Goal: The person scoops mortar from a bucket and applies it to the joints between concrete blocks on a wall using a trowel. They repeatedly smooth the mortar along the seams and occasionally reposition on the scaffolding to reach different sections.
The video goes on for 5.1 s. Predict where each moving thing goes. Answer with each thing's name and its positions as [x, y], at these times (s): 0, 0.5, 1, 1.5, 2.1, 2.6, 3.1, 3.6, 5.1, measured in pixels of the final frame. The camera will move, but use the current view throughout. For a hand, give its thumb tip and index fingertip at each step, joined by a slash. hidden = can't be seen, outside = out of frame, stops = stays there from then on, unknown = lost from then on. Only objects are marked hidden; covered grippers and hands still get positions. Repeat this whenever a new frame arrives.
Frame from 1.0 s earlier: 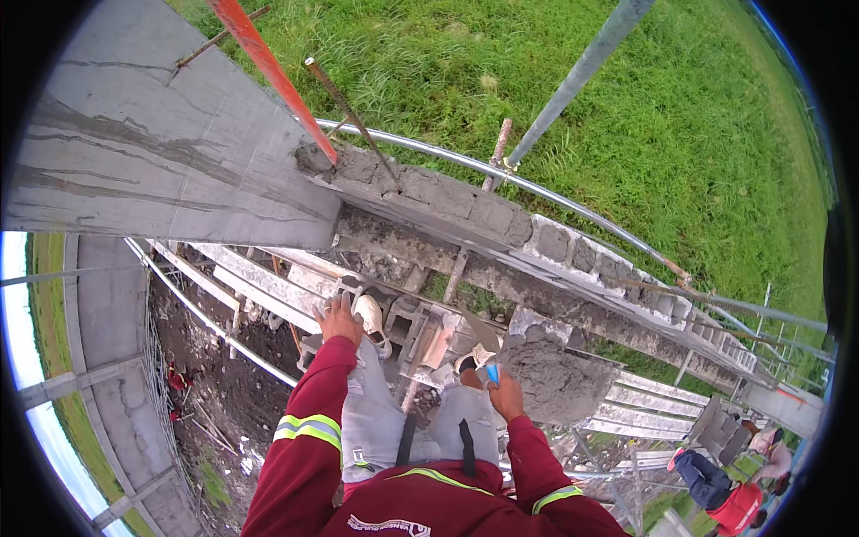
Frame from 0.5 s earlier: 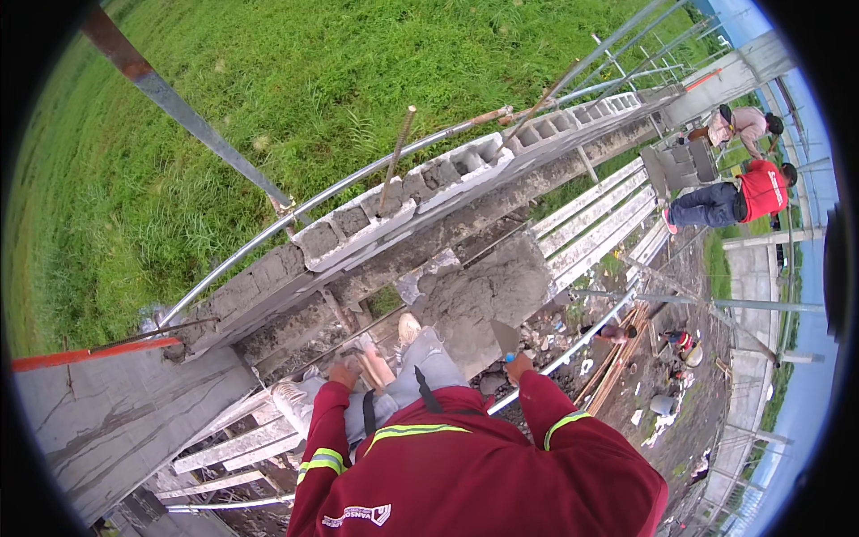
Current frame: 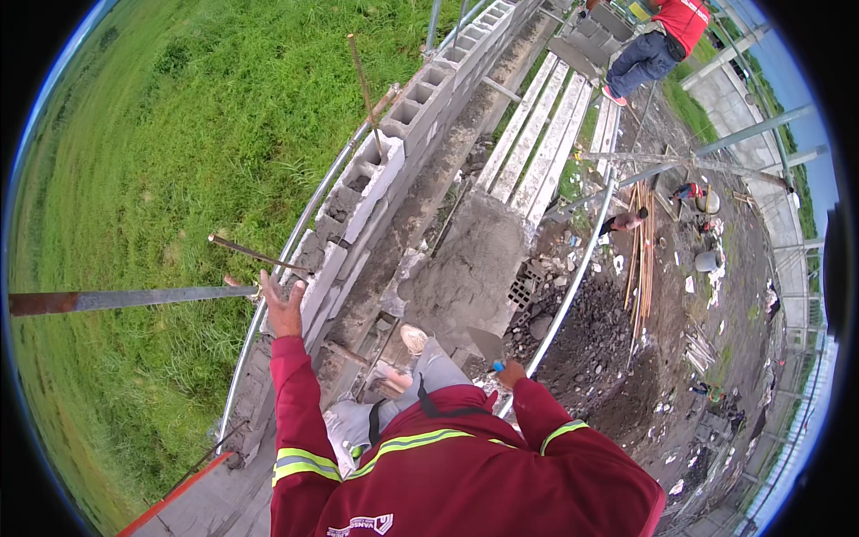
steel trowel with blue handle: [491, 352] [509, 358] [501, 336] [489, 305] [485, 310] [421, 251] [362, 203] [453, 321] [377, 172]
left hand: [301, 287]/[267, 274] [256, 248]/[252, 240] [380, 385]/[365, 366] [387, 362]/[368, 345] [384, 368]/[364, 351] [345, 355]/[330, 344] [344, 353]/[336, 340] [346, 334]/[340, 313] [371, 332]/[369, 317]
right hand: [496, 372]/[501, 373] [506, 380]/[510, 383] [491, 351]/[496, 356] [480, 312]/[482, 315] [481, 323]/[479, 325] [419, 271]/[416, 269] [333, 223]/[347, 222] [433, 332]/[433, 337] [358, 185]/[365, 185]

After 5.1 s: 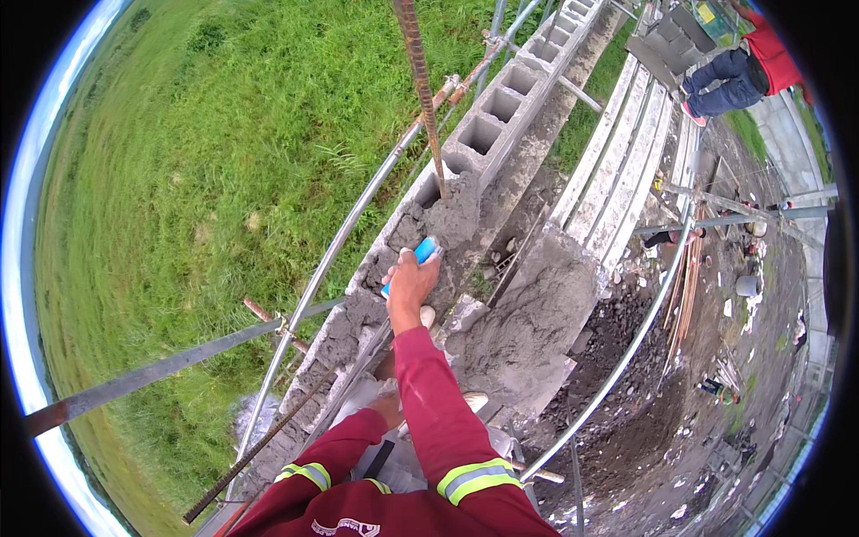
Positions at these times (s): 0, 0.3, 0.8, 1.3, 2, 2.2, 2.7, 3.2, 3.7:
steel trowel with blue handle: [438, 236] [417, 230] [465, 252] [426, 312] [449, 387] [475, 355] [514, 392] [509, 315] [430, 216]
left hand: [412, 411]/[410, 389] [408, 415]/[404, 394] [414, 417]/[409, 394] [403, 413]/[406, 389] [386, 407]/[389, 379] [386, 402]/[390, 373] [395, 394]/[395, 365] [419, 403]/[416, 379] [419, 404]/[416, 385]
right hand: [407, 257]/[418, 252] [388, 250]/[415, 247] [451, 291]/[462, 282] [411, 365]/[427, 344] [437, 381]/[435, 386] [461, 353]/[459, 356] [496, 402]/[495, 403] [489, 345]/[488, 339] [403, 240]/[423, 238]

